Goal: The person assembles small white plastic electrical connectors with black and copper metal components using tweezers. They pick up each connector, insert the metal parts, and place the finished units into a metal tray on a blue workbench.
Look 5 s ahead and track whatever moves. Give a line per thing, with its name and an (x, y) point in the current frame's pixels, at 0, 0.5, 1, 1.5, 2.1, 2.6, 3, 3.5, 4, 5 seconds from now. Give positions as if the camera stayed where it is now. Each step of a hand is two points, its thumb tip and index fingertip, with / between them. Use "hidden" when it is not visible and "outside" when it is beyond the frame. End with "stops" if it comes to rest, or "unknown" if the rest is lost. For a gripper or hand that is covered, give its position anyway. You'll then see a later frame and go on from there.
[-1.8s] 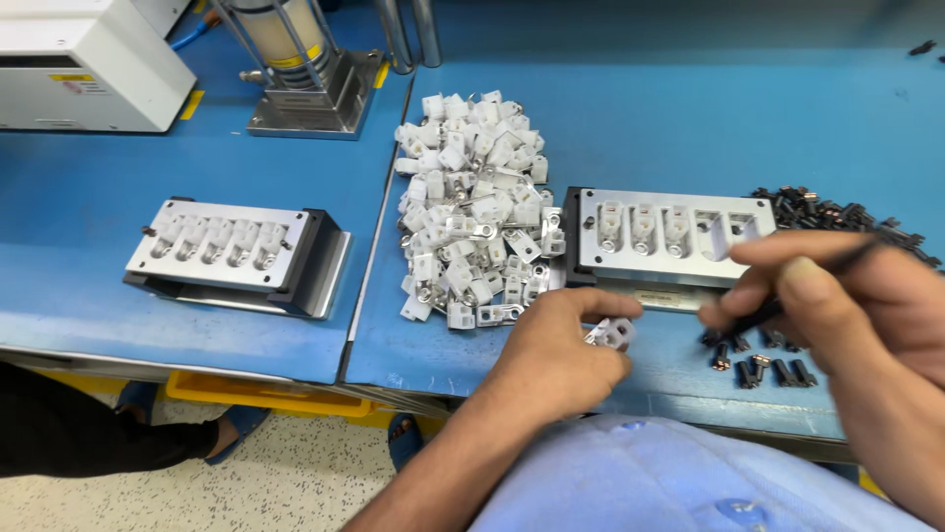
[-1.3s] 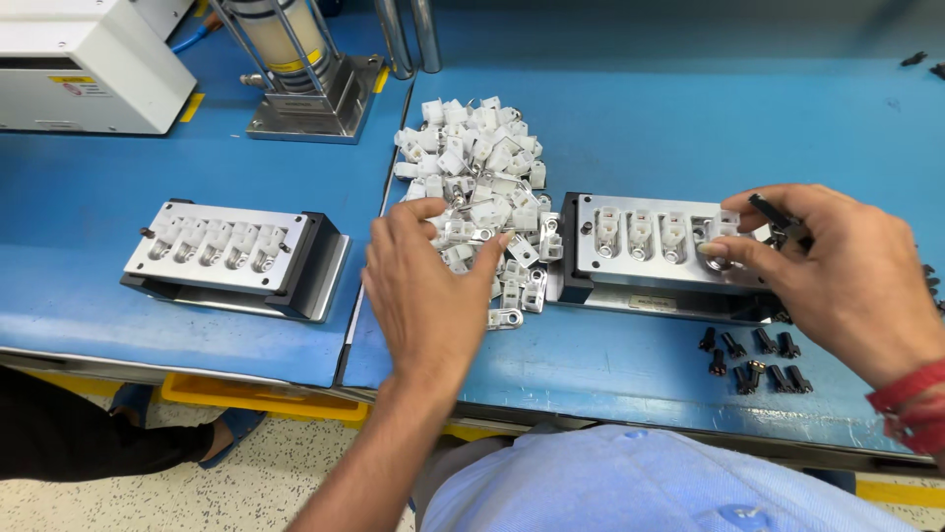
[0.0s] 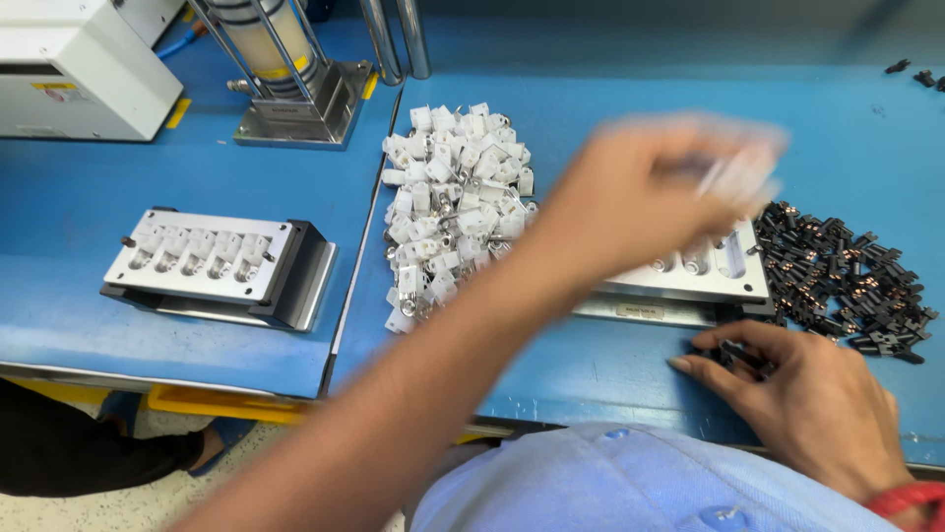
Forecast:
black tweezers: hidden (738, 336) (703, 337) (673, 316) (677, 314) (710, 300) (778, 311) (774, 334) (778, 315) (830, 330)
white plastic connector: (735, 173) (674, 245) (622, 306) (591, 318) (605, 319) (627, 305) (622, 309) (634, 325) (713, 303) (703, 239)
black pin with copper clip: hidden (670, 343) (644, 285) (605, 302) hidden hidden hidden hidden hidden hidden
left hand: (749, 194)/(766, 135) (748, 81)/(770, 47) (602, 306)/(616, 281) (600, 316)/(602, 292) (606, 315)/(606, 301) (645, 314)/(639, 284) (635, 330)/(636, 305) (666, 359)/(666, 323) (718, 379)/(698, 276) (488, 229)/(463, 197)
right hand: (686, 371)/(714, 352) (695, 345)/(685, 353) (688, 285)/(661, 295) (628, 289)/(617, 302) (615, 290)/(616, 299) (665, 284)/(664, 275) (740, 336)/(726, 321) (768, 342)/(759, 322) (723, 333)/(726, 289) (774, 329)/(778, 301)

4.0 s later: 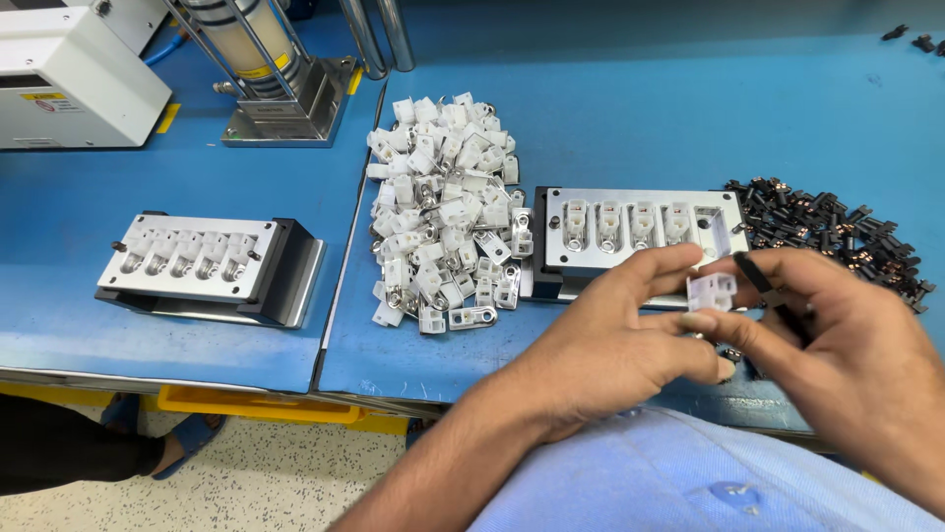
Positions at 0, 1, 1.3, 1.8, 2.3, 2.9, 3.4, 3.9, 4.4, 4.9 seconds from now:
black tweezers: (774, 299) (833, 315) (771, 359) (704, 314) (757, 297) (743, 307) (750, 361) (722, 339) (688, 341) (697, 342)
white plastic connector: (710, 293) (695, 226) stops
white plastic connector: hidden (460, 206) (480, 223) (599, 321) (590, 322) (603, 331) (646, 331) (646, 331) (606, 327) (479, 256)
black pin with copper clip: hidden hidden (707, 356) (644, 306) hidden hidden hidden hidden hidden hidden
left hand: (706, 365)/(687, 260) (471, 221)/(444, 189) (513, 236)/(489, 209) (617, 349)/(604, 302) (603, 344)/(607, 315) (604, 355)/(610, 311) (473, 335)/(483, 293) (477, 324)/(460, 284) (611, 364)/(597, 305) (523, 283)/(475, 232)
right hand: (716, 320)/(719, 274) (774, 316)/(778, 287) (705, 371)/(711, 346) (673, 288)/(651, 305) (734, 310)/(725, 291) (731, 316)/(714, 299) (708, 390)/(708, 356) (689, 361)/(692, 349) (656, 367)/(662, 351) (662, 366)/(673, 347)

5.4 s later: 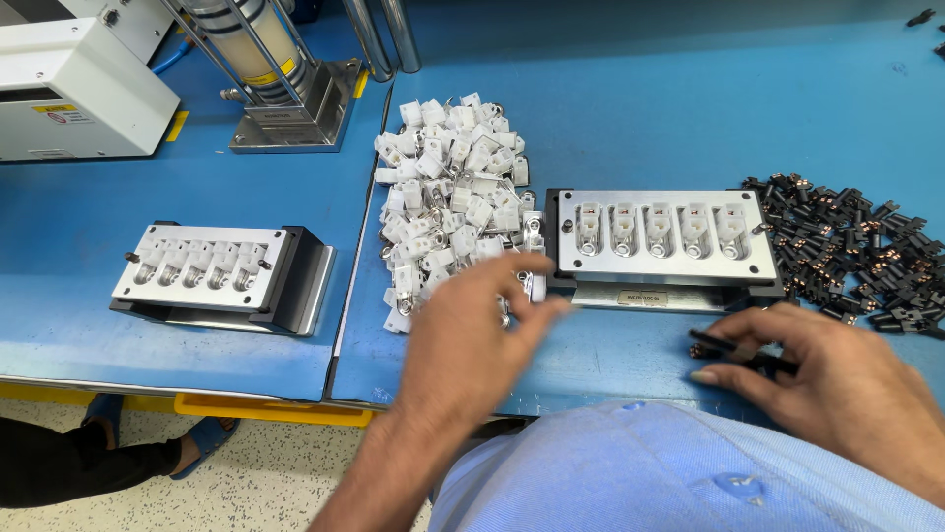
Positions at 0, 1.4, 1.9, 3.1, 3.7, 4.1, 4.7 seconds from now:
black tweezers: (746, 355) hidden outside (927, 309) (901, 368) outside outside
pile of black and copper parts: (850, 251) (850, 251) (850, 251) (813, 284) (812, 278) (812, 282) (809, 287)
left hand: (569, 317)/(541, 273) (583, 375)/(569, 357) (574, 365)/(562, 357) (563, 357)/(555, 356) stops
right hand: (713, 383)/(725, 356) (913, 335)/(917, 323) (921, 231)/(902, 224) (874, 305)/(864, 293) (865, 366)/(840, 361) (875, 393)/(876, 388) (882, 365)/(867, 370)

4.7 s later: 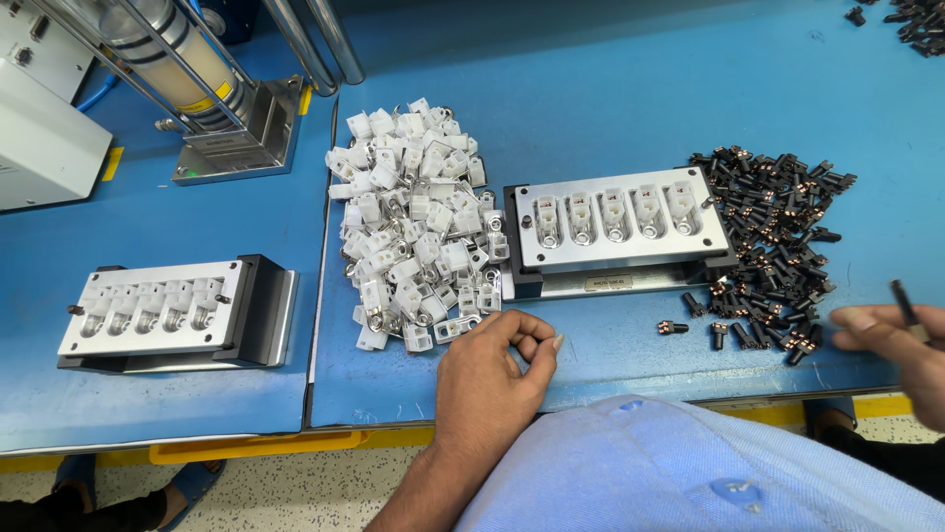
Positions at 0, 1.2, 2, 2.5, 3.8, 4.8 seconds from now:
black tweezers: (910, 315) (864, 155) hidden hidden (898, 308) (855, 198)
right hand: (844, 314)/(832, 320) (790, 158)/(782, 174) (839, 273)/(824, 285) (821, 250)/(811, 246) (828, 327)/(835, 327) (768, 235)/(805, 222)

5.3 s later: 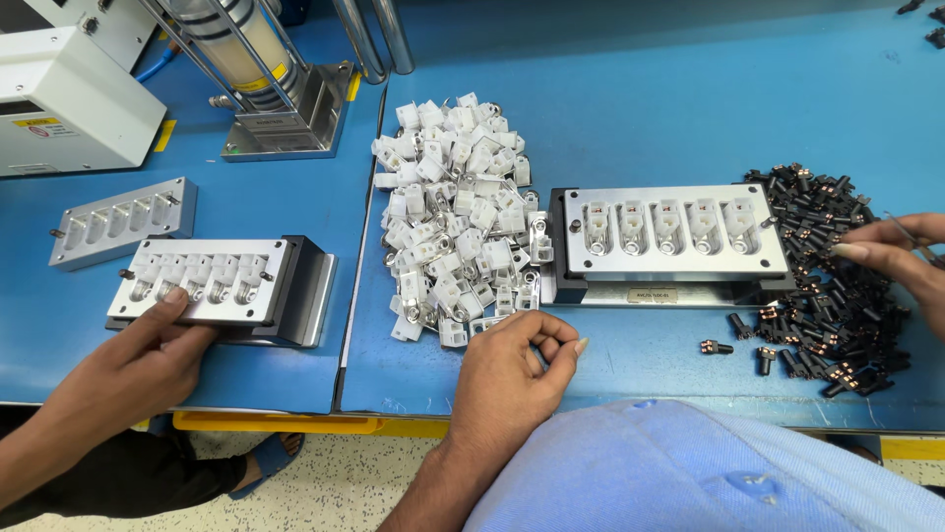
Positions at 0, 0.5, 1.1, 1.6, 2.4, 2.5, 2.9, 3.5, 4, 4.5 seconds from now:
five-slot metal tray: (673, 231) (673, 231) (673, 231) (673, 231) (673, 231) (673, 231) (673, 231) (674, 223) (532, 187) (232, 280)
white plastic connector: (703, 225) (703, 225) (703, 225) (703, 225) (703, 225) (703, 225) (703, 225) (703, 225) (440, 254) (244, 275)
white plastic connector: (740, 223) (740, 223) (740, 223) (740, 223) (740, 223) (740, 223) (740, 223) (740, 223) (468, 253) (267, 275)
pile of black and copper parts: (827, 278) (819, 256) (822, 271) (823, 262) (818, 272) (817, 272) (817, 267) (794, 273) stops
left hand: (577, 349)/(568, 348) (578, 344)/(569, 343) (584, 343)/(574, 340) (588, 336)/(579, 334) (582, 336)/(573, 332) (582, 337)/(573, 335) (587, 338)/(578, 336) (660, 249)/(661, 267) (467, 209)/(481, 195) (185, 288)/(209, 271)
right hand: (838, 249)/(848, 248) (738, 366)/(744, 354) (805, 276)/(842, 251) (778, 328)/(786, 299) (858, 326)/(873, 315) (847, 326)/(857, 319) (808, 324)/(827, 318) (814, 288)/(825, 299) (853, 266)/(859, 279) (820, 283)/(835, 280)

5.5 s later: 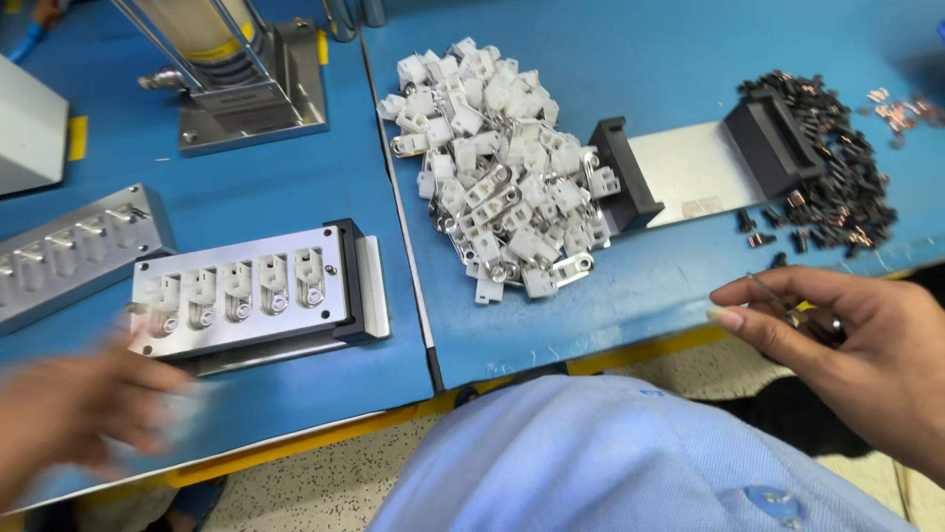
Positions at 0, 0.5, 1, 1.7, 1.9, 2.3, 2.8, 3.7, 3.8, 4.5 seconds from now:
black tweezers: (790, 310) (795, 403) (844, 338) (925, 183) (928, 138) (836, 60) (868, 59) (876, 147) (878, 148) (915, 172)
five-slot metal tray: (74, 254) (104, 228) (236, 150) (717, 135) (725, 134) (744, 128) (724, 132) stops
left hand: (137, 294)/(176, 341) (168, 239)/(123, 244) (350, 209)/(269, 136) (760, 196)/(676, 97) (765, 188)/(683, 94) (780, 177)/(725, 75) (699, 237)/(656, 197) (614, 267)/(592, 248) (599, 271)/(568, 248) (630, 262)/(575, 238)
right hand: (730, 324)/(733, 309) (730, 399)/(726, 377) (792, 343)/(785, 328) (901, 188)/(866, 199) (890, 127)/(857, 139) (821, 71)/(817, 79) (837, 74)/(816, 87) (845, 124)/(821, 134) (851, 124)/(825, 135) (874, 187)/(859, 181)

